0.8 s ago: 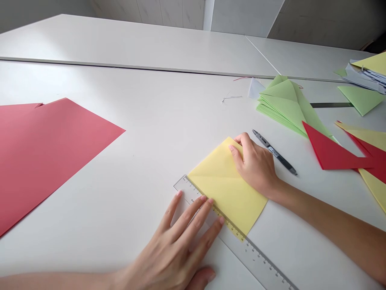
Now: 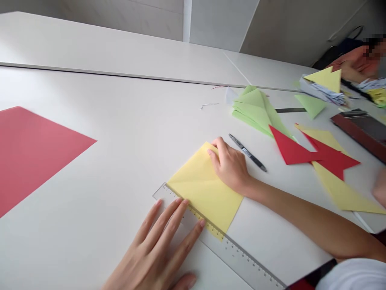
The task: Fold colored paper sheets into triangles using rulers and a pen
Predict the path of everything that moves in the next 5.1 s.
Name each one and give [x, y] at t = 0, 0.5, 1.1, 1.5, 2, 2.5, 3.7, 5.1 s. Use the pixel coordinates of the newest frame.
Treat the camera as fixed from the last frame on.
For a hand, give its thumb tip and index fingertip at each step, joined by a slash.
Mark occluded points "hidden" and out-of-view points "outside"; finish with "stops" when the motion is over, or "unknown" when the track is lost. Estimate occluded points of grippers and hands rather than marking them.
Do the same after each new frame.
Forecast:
yellow paper sheet: [206, 189] [205, 187] [207, 192] [206, 191] [207, 192] [207, 190] [208, 188] [212, 181]
clear plastic ruler: [220, 244] [221, 248] [223, 253] [221, 251] [222, 252] [223, 253] [223, 251] [224, 241]

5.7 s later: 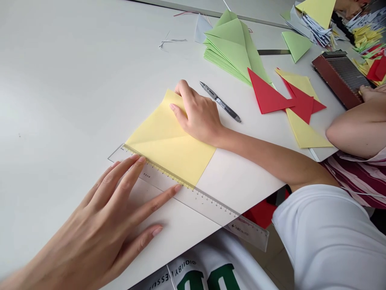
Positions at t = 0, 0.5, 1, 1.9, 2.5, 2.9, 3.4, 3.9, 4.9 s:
yellow paper sheet: [173, 140] [172, 142] [172, 151] [171, 152] [173, 149] [175, 143] stops
clear plastic ruler: [189, 195] [190, 199] [184, 205] [182, 206] [188, 207] [186, 202] [186, 208] [188, 205] [188, 199]
black and gray pen: [221, 102] [221, 102] [221, 102] [221, 102] [221, 102] [221, 102] [218, 103] [289, 113] [233, 152]
left hand: [153, 217]/[177, 191] [151, 220]/[175, 192] [149, 232]/[172, 200] [146, 231]/[170, 200] [150, 225]/[173, 196] [148, 222]/[170, 195] [149, 223]/[172, 197] [152, 222]/[174, 195] [152, 221]/[172, 193]
right hand: [174, 105]/[174, 97] [174, 107]/[174, 100] [171, 112]/[175, 108] [171, 112]/[175, 108] [174, 111]/[174, 102] [216, 97]/[220, 94] [215, 99]/[227, 103] [270, 93]/[231, 107] [191, 180]/[215, 180]

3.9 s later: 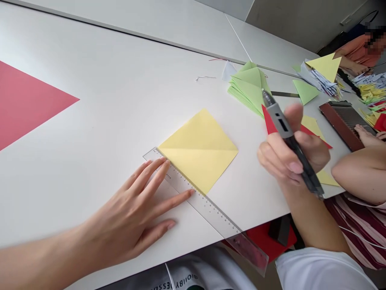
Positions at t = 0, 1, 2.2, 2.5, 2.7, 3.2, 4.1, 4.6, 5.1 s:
yellow paper sheet: [200, 151] [200, 151] [200, 151] [200, 151] [200, 151] [200, 151] [200, 151] [196, 161] [200, 168]
clear plastic ruler: [202, 205] [202, 201] [202, 201] [202, 201] [202, 201] [201, 202] [197, 205] [196, 210] [195, 209]
black and gray pen: [293, 143] [249, 166] [250, 173] [251, 174] [250, 172] [246, 162] [249, 139] stops
left hand: [169, 213]/[193, 192] [169, 213]/[191, 191] [172, 213]/[193, 191] [172, 212]/[193, 192] [171, 213]/[192, 192] [171, 214]/[194, 192] [162, 215]/[189, 195] [164, 221]/[188, 196] [163, 222]/[188, 196]
right hand: [281, 128]/[251, 132] [208, 184]/[229, 188] [206, 187]/[228, 191] [207, 187]/[228, 191] [207, 187]/[228, 191] [210, 177]/[229, 186] [250, 122]/[235, 114] [205, 140]/[185, 132] [200, 174]/[180, 172]

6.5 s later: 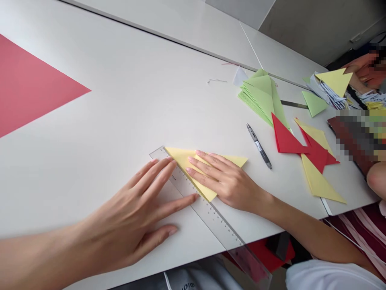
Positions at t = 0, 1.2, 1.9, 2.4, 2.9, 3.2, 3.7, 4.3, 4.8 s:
left hand: [169, 218]/[198, 197] [175, 214]/[201, 193] [174, 213]/[202, 192] [173, 216]/[201, 196] [167, 220]/[198, 198] [164, 223]/[196, 201] [163, 223]/[195, 202] [167, 220]/[197, 199] [172, 216]/[199, 196]
right hand: [211, 179]/[188, 172] [216, 194]/[208, 194] [215, 194]/[208, 192] [216, 195]/[208, 194] [216, 197]/[204, 195] [215, 196]/[203, 195] [215, 195]/[203, 195] [215, 197]/[207, 196] [219, 195]/[216, 195]

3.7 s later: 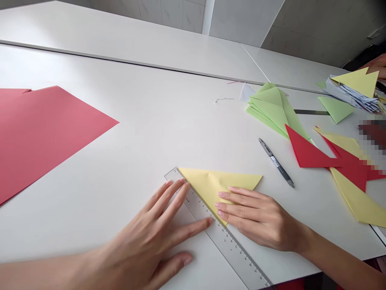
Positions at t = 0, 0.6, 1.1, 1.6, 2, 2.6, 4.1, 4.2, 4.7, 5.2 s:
left hand: [180, 245]/[212, 224] [184, 243]/[213, 222] [189, 239]/[216, 217] [189, 235]/[217, 217] unknown
right hand: [232, 217]/[220, 217] [232, 219]/[224, 217] [237, 217]/[233, 217] [236, 221]/[237, 223] [236, 220]/[237, 224] [236, 220]/[234, 223] [241, 226]/[229, 222] [241, 226]/[229, 223] [238, 223]/[229, 222] [234, 220]/[232, 222]

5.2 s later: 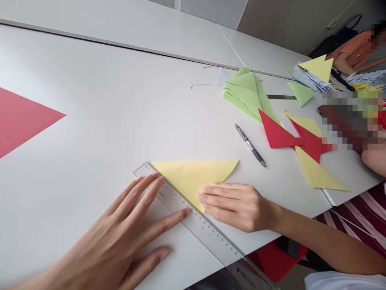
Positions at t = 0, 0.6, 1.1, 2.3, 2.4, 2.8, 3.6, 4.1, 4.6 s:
yellow paper sheet: [197, 178] [197, 177] [199, 177] [199, 176] [199, 176] [199, 176] [198, 177] [196, 181] [195, 187]
clear plastic ruler: [197, 223] [198, 223] [201, 225] [201, 223] [201, 223] [201, 221] [200, 222] [196, 227] [191, 229]
left hand: [160, 237]/[188, 212] [161, 237]/[186, 211] [167, 231]/[193, 209] [168, 236]/[191, 209] [168, 236]/[191, 209] [173, 243]/[192, 208] [166, 235]/[192, 209] [161, 241]/[189, 214] [159, 247]/[184, 217]
right hand: [210, 209]/[209, 212] [210, 206]/[210, 209] [212, 207]/[214, 212] [214, 212]/[218, 215] [214, 212]/[219, 215] [216, 213]/[205, 210] [219, 205]/[208, 199] [179, 182]/[168, 162] [169, 180]/[151, 167]

